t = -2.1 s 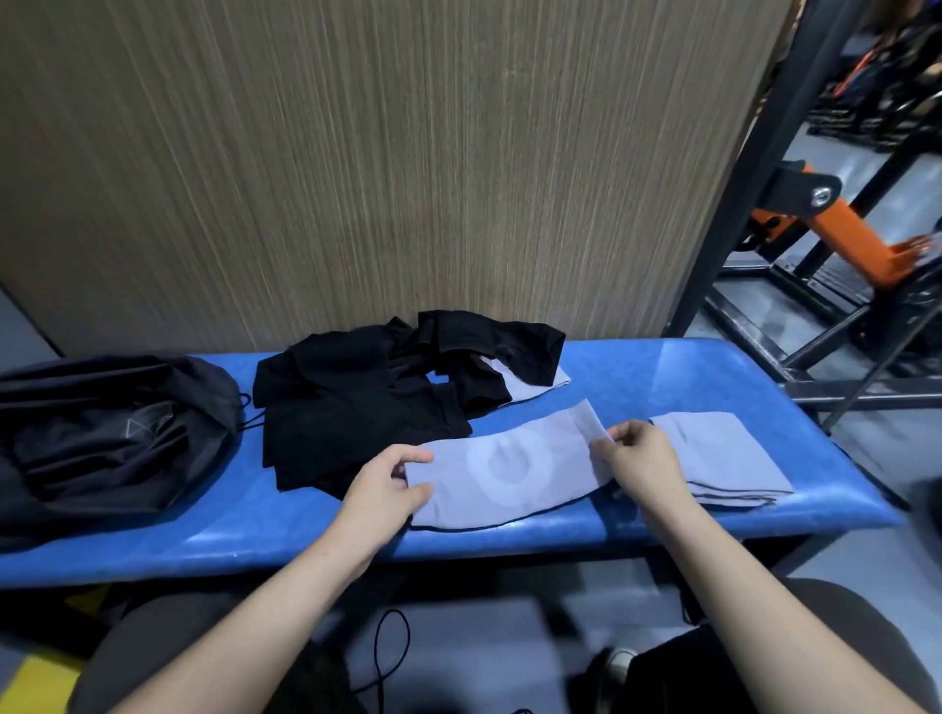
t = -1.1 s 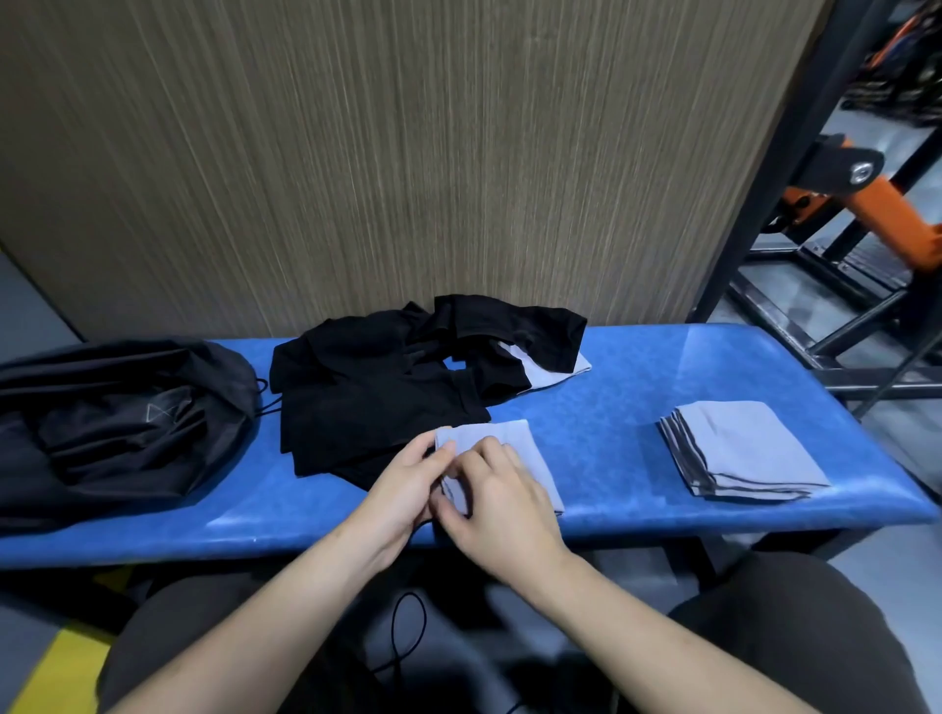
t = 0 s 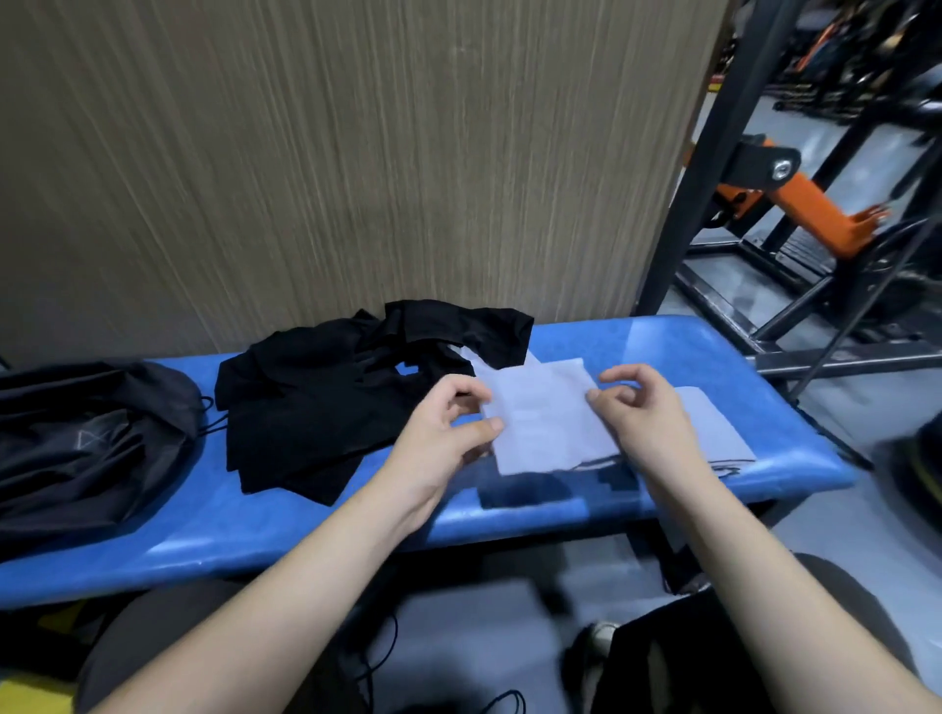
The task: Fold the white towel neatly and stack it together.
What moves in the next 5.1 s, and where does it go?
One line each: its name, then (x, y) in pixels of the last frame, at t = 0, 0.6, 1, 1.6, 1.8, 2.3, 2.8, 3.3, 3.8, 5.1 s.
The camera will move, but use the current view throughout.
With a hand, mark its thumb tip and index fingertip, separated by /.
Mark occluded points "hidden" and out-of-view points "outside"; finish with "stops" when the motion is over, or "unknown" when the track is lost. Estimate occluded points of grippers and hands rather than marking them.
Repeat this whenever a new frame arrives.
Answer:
light grey fabric sleeve (towel): (545, 417) (679, 410) (671, 414) (694, 416) stops
light grey fabric sleeve (towel): (480, 361) (480, 361) (480, 361) (480, 361) (523, 360) (523, 347) (549, 321) (472, 395) (426, 452) (480, 479)
left hand: (507, 427)/(502, 400) (657, 420)/(657, 388) (646, 423)/(642, 389) (532, 382)/(523, 365) (502, 377)/(491, 367) (501, 335)/(493, 339) (518, 262)/(507, 265) (472, 344)/(469, 342) (371, 390)/(364, 390) (414, 487)/(400, 444)
right hand: (600, 392)/(610, 386) (734, 409)/(727, 393) (723, 405)/(727, 386) (697, 391)/(708, 367) (691, 388)/(697, 365) (670, 390)/(674, 368) (602, 390)/(609, 360) (470, 491)/(491, 411) (506, 446)/(516, 447) (568, 459)/(570, 416)

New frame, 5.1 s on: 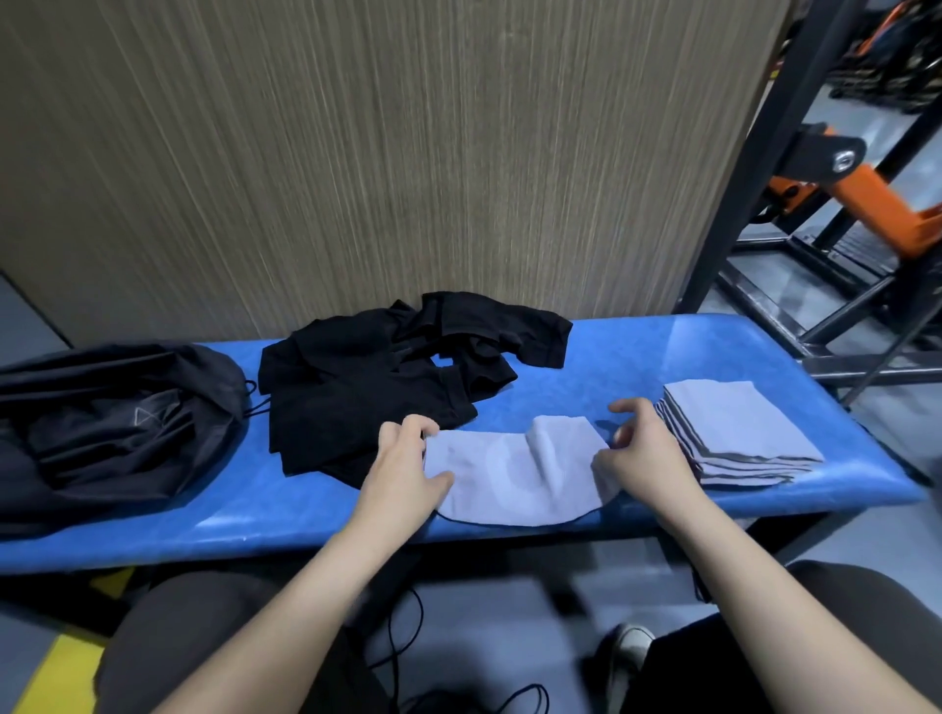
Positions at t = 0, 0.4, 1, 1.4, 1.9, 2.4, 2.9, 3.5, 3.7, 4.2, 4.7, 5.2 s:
light grey fabric sleeve (towel): (518, 473) (522, 453) (497, 451) (454, 457) (460, 462) (595, 387) (740, 406) (727, 410) (712, 403) (715, 395) (694, 359) (733, 363)
stack of folded light grey cloths: (736, 470) (736, 470) (736, 470) (736, 470) (736, 470) (736, 470) (736, 470) (736, 470) (730, 469) (728, 452) (699, 409) (724, 407)
left hand: (450, 477)/(437, 434) (446, 470)/(447, 437) (418, 437)/(433, 419) (436, 457)/(428, 417) (438, 464)/(456, 433) (555, 390)/(574, 353) (729, 408)/(730, 376) (721, 402)/(715, 361) (738, 426)/(720, 384) (745, 412)/(719, 379) (720, 367)/(700, 339) (633, 362)/(625, 331)
right hand: (607, 458)/(610, 414) (629, 409)/(625, 378) (443, 466)/(425, 443) (454, 447)/(454, 411) (459, 461)/(483, 409) (641, 402)/(635, 371) (803, 417)/(798, 395) (780, 402)/(790, 381) (744, 408)/(754, 383) (736, 403)/(748, 380) (717, 365)/(726, 346) (666, 337)/(676, 315)

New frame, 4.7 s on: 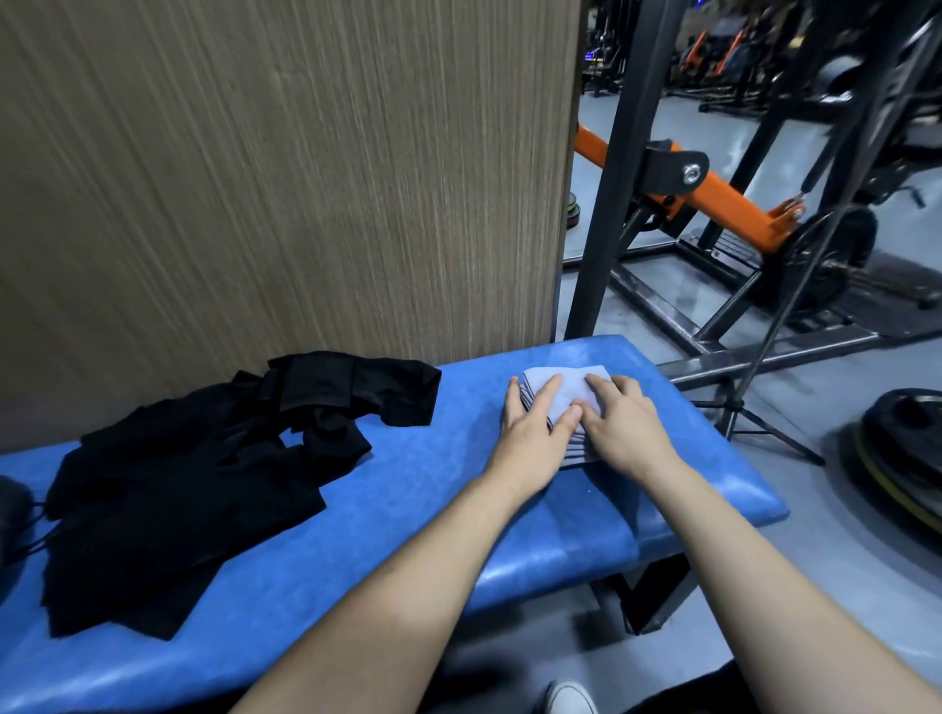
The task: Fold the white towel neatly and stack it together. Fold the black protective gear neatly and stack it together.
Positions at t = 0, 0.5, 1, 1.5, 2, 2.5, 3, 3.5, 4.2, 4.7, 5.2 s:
light grey fabric sleeve (towel): (567, 393) (598, 392) stops
black wrist wrap with strap: (313, 381) (313, 381) (313, 381) (306, 380) (296, 377) (287, 266) (365, 382) (373, 448) (317, 455) (370, 516) (389, 515)
left hand: (579, 407)/(562, 376) (477, 421)/(472, 384) (210, 439)/(219, 432) (207, 441)/(214, 431) (191, 438)/(199, 428) (154, 391)/(235, 399) (320, 435)/(341, 399) (334, 458)/(331, 415) (286, 469)/(268, 420) (389, 553)/(353, 508) (338, 509)/(330, 530)
right hand: (582, 402)/(593, 377) (510, 388)/(522, 359) (317, 438)/(327, 421) (309, 415)/(319, 390) (289, 342)/(297, 342) (297, 243)/(284, 231) (383, 365)/(368, 355) (382, 465)/(387, 418) (389, 502)/(398, 519) (392, 518)/(404, 527) (406, 496)/(411, 511)

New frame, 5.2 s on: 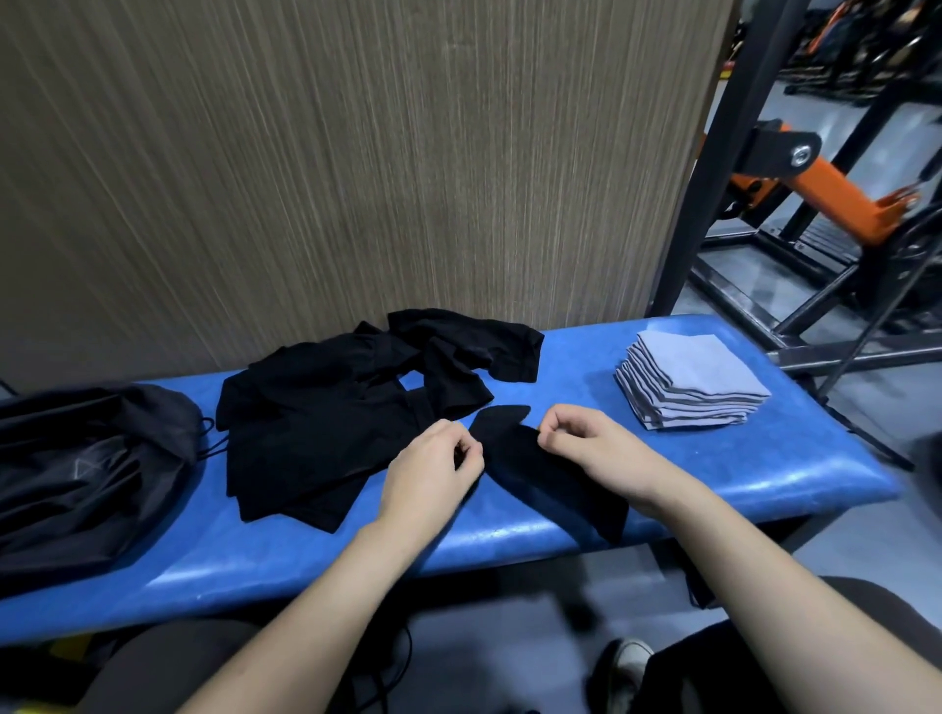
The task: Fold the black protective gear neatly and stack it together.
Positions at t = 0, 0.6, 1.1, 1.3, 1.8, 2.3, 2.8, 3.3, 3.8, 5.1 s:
black wrist wrap with strap: (515, 453) (512, 436) (490, 429) (485, 416) (508, 445) (509, 459) (503, 448) (499, 444) (506, 446) (672, 356)
left hand: (473, 443)/(467, 459) (468, 425)/(469, 411) (471, 421)/(488, 399) (464, 413)/(481, 381) (496, 422)/(526, 422) (492, 435)/(509, 416) (482, 423)/(497, 405) (491, 437)/(491, 407) (413, 378)/(468, 384) (537, 400)/(546, 381)
right hand: (540, 435)/(547, 446) (536, 442)/(539, 414) (536, 449)/(538, 407) (536, 444)/(530, 425) (526, 427)/(524, 428) (518, 436)/(521, 431) (525, 424)/(519, 423) (524, 430)/(533, 415) (566, 386)/(534, 395) (693, 348)/(687, 316)

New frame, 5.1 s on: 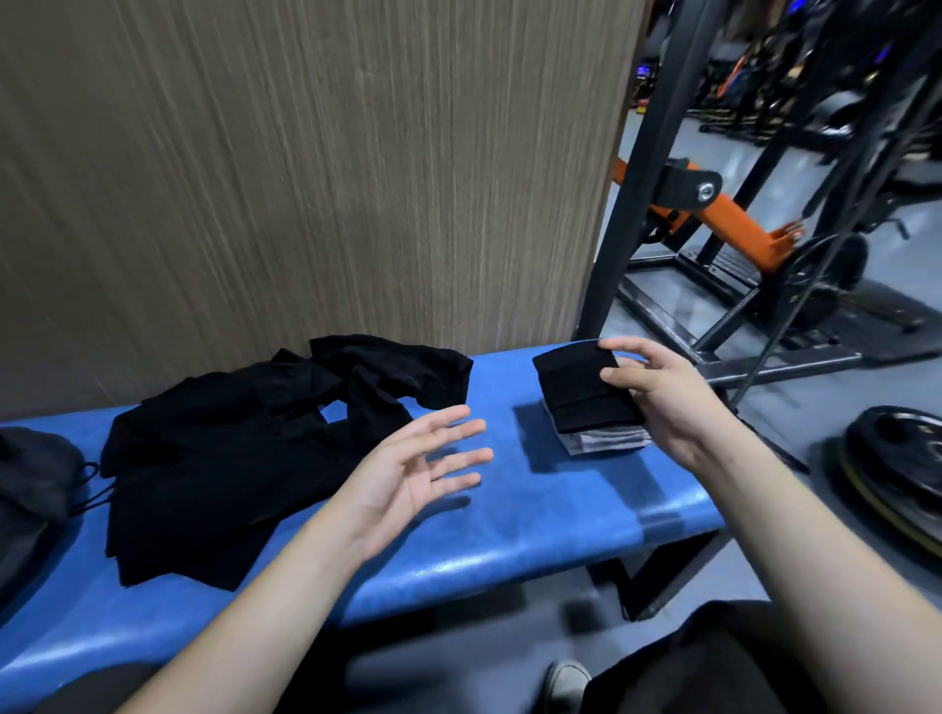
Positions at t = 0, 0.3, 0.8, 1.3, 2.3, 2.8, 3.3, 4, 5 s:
black wrist wrap with strap: (584, 386) (637, 386) (567, 493) (542, 499) (526, 501) stops
black knee sleeve: (228, 490) (228, 490) (228, 490) (228, 490) (228, 490) (243, 480) (207, 463) (314, 496) (331, 529)
left hand: (452, 436)/(466, 413) (492, 446)/(502, 428) (531, 498)/(542, 472) (530, 506)/(529, 475) (263, 477)/(268, 463) (273, 491)/(268, 459) (265, 467)/(230, 412) (259, 479)/(258, 482) (260, 458)/(311, 461)
right hand: (604, 378)/(597, 347) (649, 384)/(641, 353) (573, 484)/(568, 456) (552, 477)/(552, 454) (357, 458)/(338, 422) (331, 443)/(333, 413) (314, 413)/(303, 403) (446, 413)/(452, 401) (407, 430)/(416, 417)

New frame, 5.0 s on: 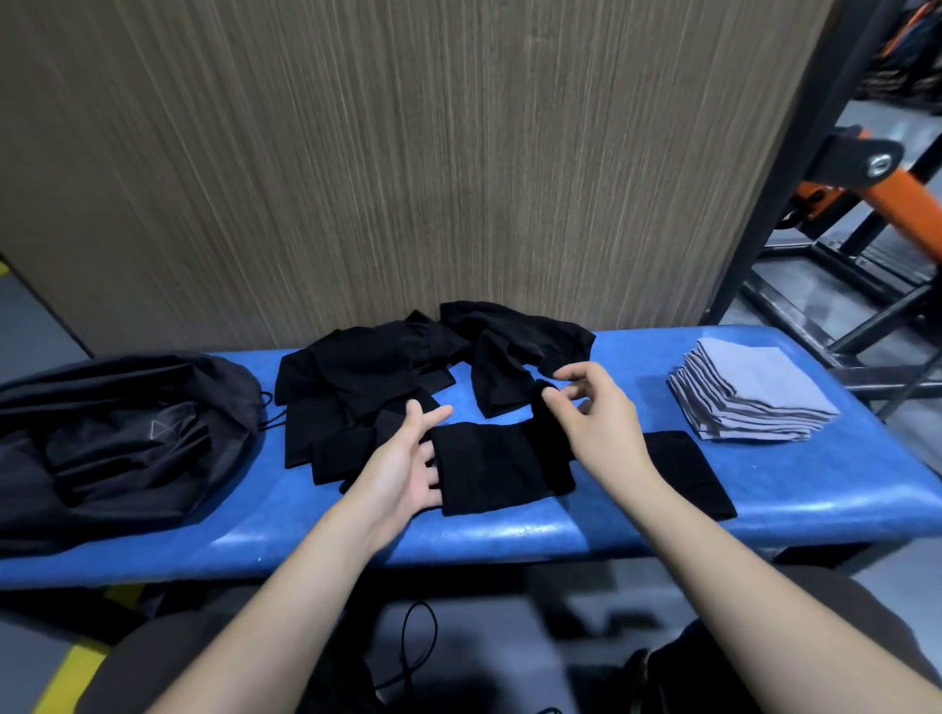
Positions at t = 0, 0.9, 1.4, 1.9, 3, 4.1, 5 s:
black knee sleeve: (503, 462) (475, 475) (477, 463) (484, 474) (499, 474) (505, 477) (532, 471)
left hand: (419, 399)/(454, 410) (467, 452)/(466, 415) (455, 448)/(466, 417) (465, 458)/(469, 434) (479, 479)/(478, 437) (511, 517)/(493, 429) (520, 497)/(503, 417)
right hand: (549, 391)/(557, 380) (496, 415)/(485, 422) (513, 424)/(511, 415) (537, 432)/(537, 431) (535, 446)/(525, 426) (512, 511)/(511, 432) (542, 459)/(532, 417)

